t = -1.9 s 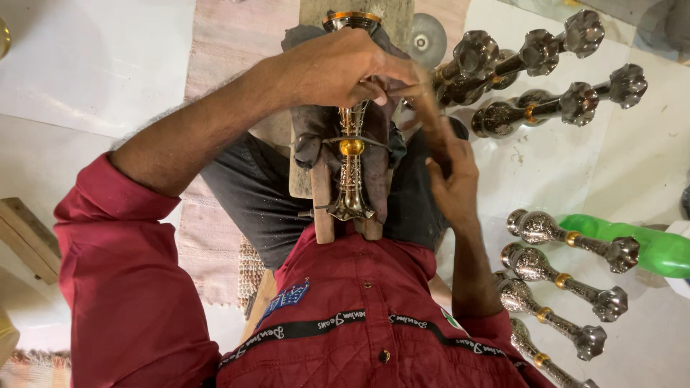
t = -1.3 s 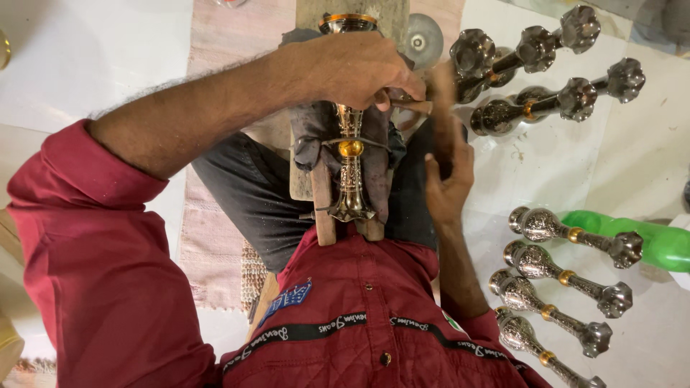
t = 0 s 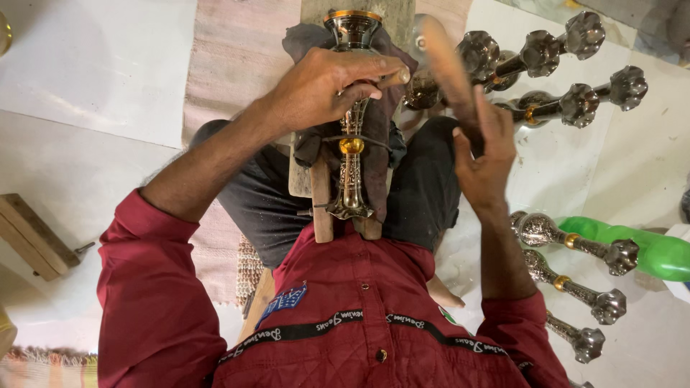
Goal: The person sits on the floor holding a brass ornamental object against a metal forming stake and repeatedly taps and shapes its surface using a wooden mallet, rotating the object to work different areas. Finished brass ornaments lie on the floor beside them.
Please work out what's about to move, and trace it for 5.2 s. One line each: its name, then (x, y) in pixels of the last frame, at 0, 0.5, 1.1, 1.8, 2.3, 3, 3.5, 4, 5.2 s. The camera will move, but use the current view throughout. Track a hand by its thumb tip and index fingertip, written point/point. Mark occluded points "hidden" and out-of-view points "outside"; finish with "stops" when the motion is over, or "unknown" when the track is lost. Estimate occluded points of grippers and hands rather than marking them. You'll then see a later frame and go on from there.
flat wooden mallet stick: (451, 75) (466, 75) (425, 74) (393, 108) (399, 124) (438, 88) (347, 220) (331, 242) (421, 90)
small wooden-handled chisel: (390, 80) (392, 79) (346, 84) (341, 93) (337, 99) (276, 85) (323, 142) (310, 146) hidden
left hand: (376, 96)/(401, 69) (378, 97)/(397, 64) (354, 91)/(348, 73) (348, 111)/(344, 93) (355, 100)/(347, 82) (295, 88)/(272, 73) (340, 154)/(321, 135) (326, 154)/(306, 141) (360, 110)/(369, 91)
right hand: (457, 132)/(478, 90) (478, 119)/(500, 79) (461, 121)/(457, 78) (464, 95)/(422, 86) (460, 105)/(425, 90) (444, 133)/(461, 91) (366, 224)/(371, 204) (365, 223)/(359, 213) (481, 125)/(467, 78)

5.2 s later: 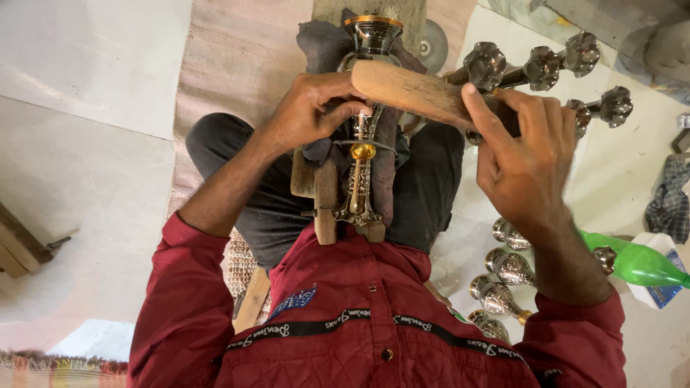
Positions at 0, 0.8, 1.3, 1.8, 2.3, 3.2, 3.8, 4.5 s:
flat wooden mallet stick: (431, 97) (468, 105) (453, 80) (451, 80) (464, 86) (442, 76) (442, 78) (461, 91)
small wooden-handled chisel: hidden (382, 103) (368, 84) (370, 91) (391, 86) (355, 80) (375, 83) (398, 87)
left hand: (364, 111)/(375, 93) (365, 113)/(388, 91) (364, 103)/(371, 67) (368, 105)/(375, 85) (376, 104)/(397, 69) (363, 100)/(358, 71) (365, 103)/(368, 80) (382, 104)/(403, 67)
right hand: (485, 135)/(480, 90) (483, 147)/(507, 106) (485, 131)/(487, 83) (504, 106)/(494, 63) (493, 128)/(510, 81) (489, 106)/(477, 72) (504, 99)/(473, 63) (493, 135)/(509, 94)

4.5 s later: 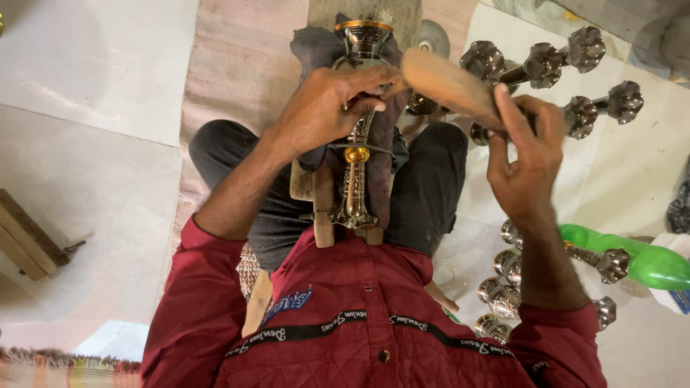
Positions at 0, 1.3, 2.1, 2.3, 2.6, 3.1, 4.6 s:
flat wooden mallet stick: (458, 91) (440, 67) (450, 41) (450, 69) (456, 80) (428, 133) (451, 132)
small wooden-handled chisel: (395, 88) hidden (360, 82) (370, 84) (335, 39) (412, 108) (414, 105)
left hand: (380, 106)/(399, 69) (353, 98)/(340, 84) (364, 98)/(359, 72) (363, 101)/(367, 74) (344, 59)/(334, 28) (391, 111)/(422, 99) (386, 99)/(416, 93)
right hand: (493, 134)/(506, 92) (484, 84)/(435, 59) (521, 77)/(473, 48) (514, 109)/(496, 57) (487, 127)/(492, 82) (424, 161)/(442, 121) (435, 169)/(469, 135)

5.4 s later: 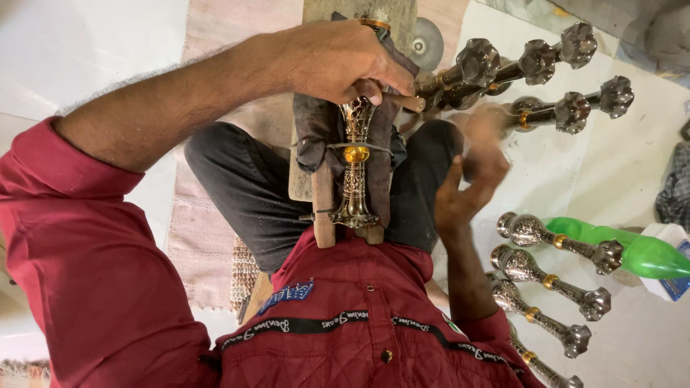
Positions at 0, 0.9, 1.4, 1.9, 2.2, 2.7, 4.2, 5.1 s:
flat wooden mallet stick: (482, 138) (436, 115) (434, 89) (463, 40) (436, 39) (435, 60) (444, 37) (432, 45)
small wooden-handled chisel: (403, 101) (393, 69) (383, 66) (377, 63) (369, 58) (331, 37) (386, 57) (360, 48)
left hand: (376, 104)/(411, 90) (370, 74)/(398, 58) (369, 88)/(383, 50) (361, 80)/(377, 47) (364, 82)/(370, 46) (342, 64)/(333, 29) (376, 77)/(387, 35) (364, 72)/(364, 29)
right hand: (455, 159)/(486, 134) (446, 161)/(461, 118) (469, 129)/(467, 88) (500, 88)/(488, 39) (496, 81)/(475, 31) (473, 116)/(471, 63) (491, 72)/(499, 19) (479, 87)/(462, 44)

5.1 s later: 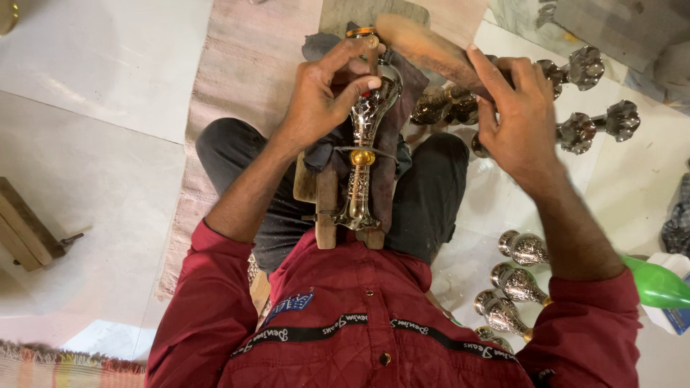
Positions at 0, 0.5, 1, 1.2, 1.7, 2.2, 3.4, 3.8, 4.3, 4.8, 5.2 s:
flat wooden mallet stick: (442, 59) (513, 27) (472, 22) (472, 21) (432, 88) (461, 94) (461, 88) (459, 92) (436, 124) (494, 125) (461, 117)
small wooden-handled chisel: (372, 58) (372, 64) (373, 63) (373, 63) (390, 59) (410, 79) (404, 84) (403, 90) (415, 102) stops
left hand: (375, 81)/(377, 40) (374, 87)/(372, 47) (376, 88)/(370, 49) (377, 88)/(371, 47) (386, 80)/(396, 46) (389, 99)/(414, 65) (390, 104)/(409, 69) (387, 104)/(409, 82) (390, 104)/(426, 90) (390, 109)/(429, 88) (388, 104)/(423, 88)
right hand: (486, 102)/(471, 60) (511, 58)/outside (507, 62)/(472, 17) (516, 63)/(473, 11) (454, 132)/(461, 88) (467, 141)/(486, 100) (483, 126)/(507, 89) (478, 143)/(495, 99) (427, 161)/(445, 120) (462, 150)/(504, 119) (457, 150)/(488, 114)

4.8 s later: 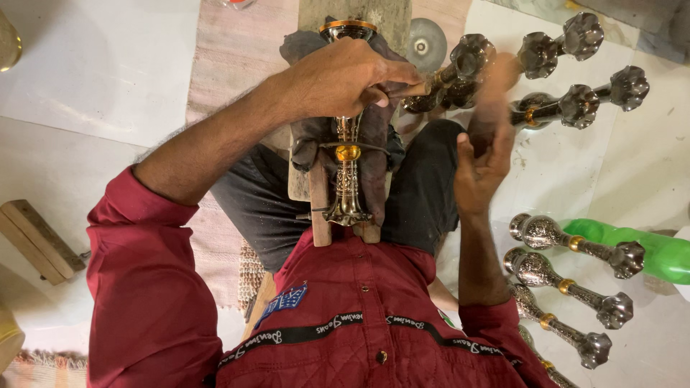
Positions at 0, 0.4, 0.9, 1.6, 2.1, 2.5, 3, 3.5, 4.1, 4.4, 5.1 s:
flat wooden mallet stick: (491, 106) (455, 101) (448, 101) (424, 132) (514, 105) (482, 111) (453, 117) (428, 122) (482, 124) (444, 129) (441, 132)
small wooden-handled chisel: (408, 91) (403, 89) (399, 90) (403, 99) (404, 97) (404, 94) (404, 95) (400, 109) stops
left hand: (380, 101)/(417, 75) (378, 95)/(410, 75) (377, 100)/(398, 81) (375, 103)/(403, 96) (380, 104)/(412, 86) (381, 106)/(413, 79) (380, 99)/(419, 78) (377, 118)/(409, 98) (375, 116)/(410, 92) (377, 116)/(408, 95) (376, 122)/(408, 99)
right hand: (460, 135)/(500, 99) (455, 135)/(483, 96) (462, 141)/(473, 103) (428, 151)/(442, 112) (454, 144)/(491, 109) (456, 145)/(492, 108) (445, 157)/(466, 116) (417, 162)/(435, 118) (446, 152)/(483, 119) (446, 158)/(470, 122) (450, 160)/(472, 135)

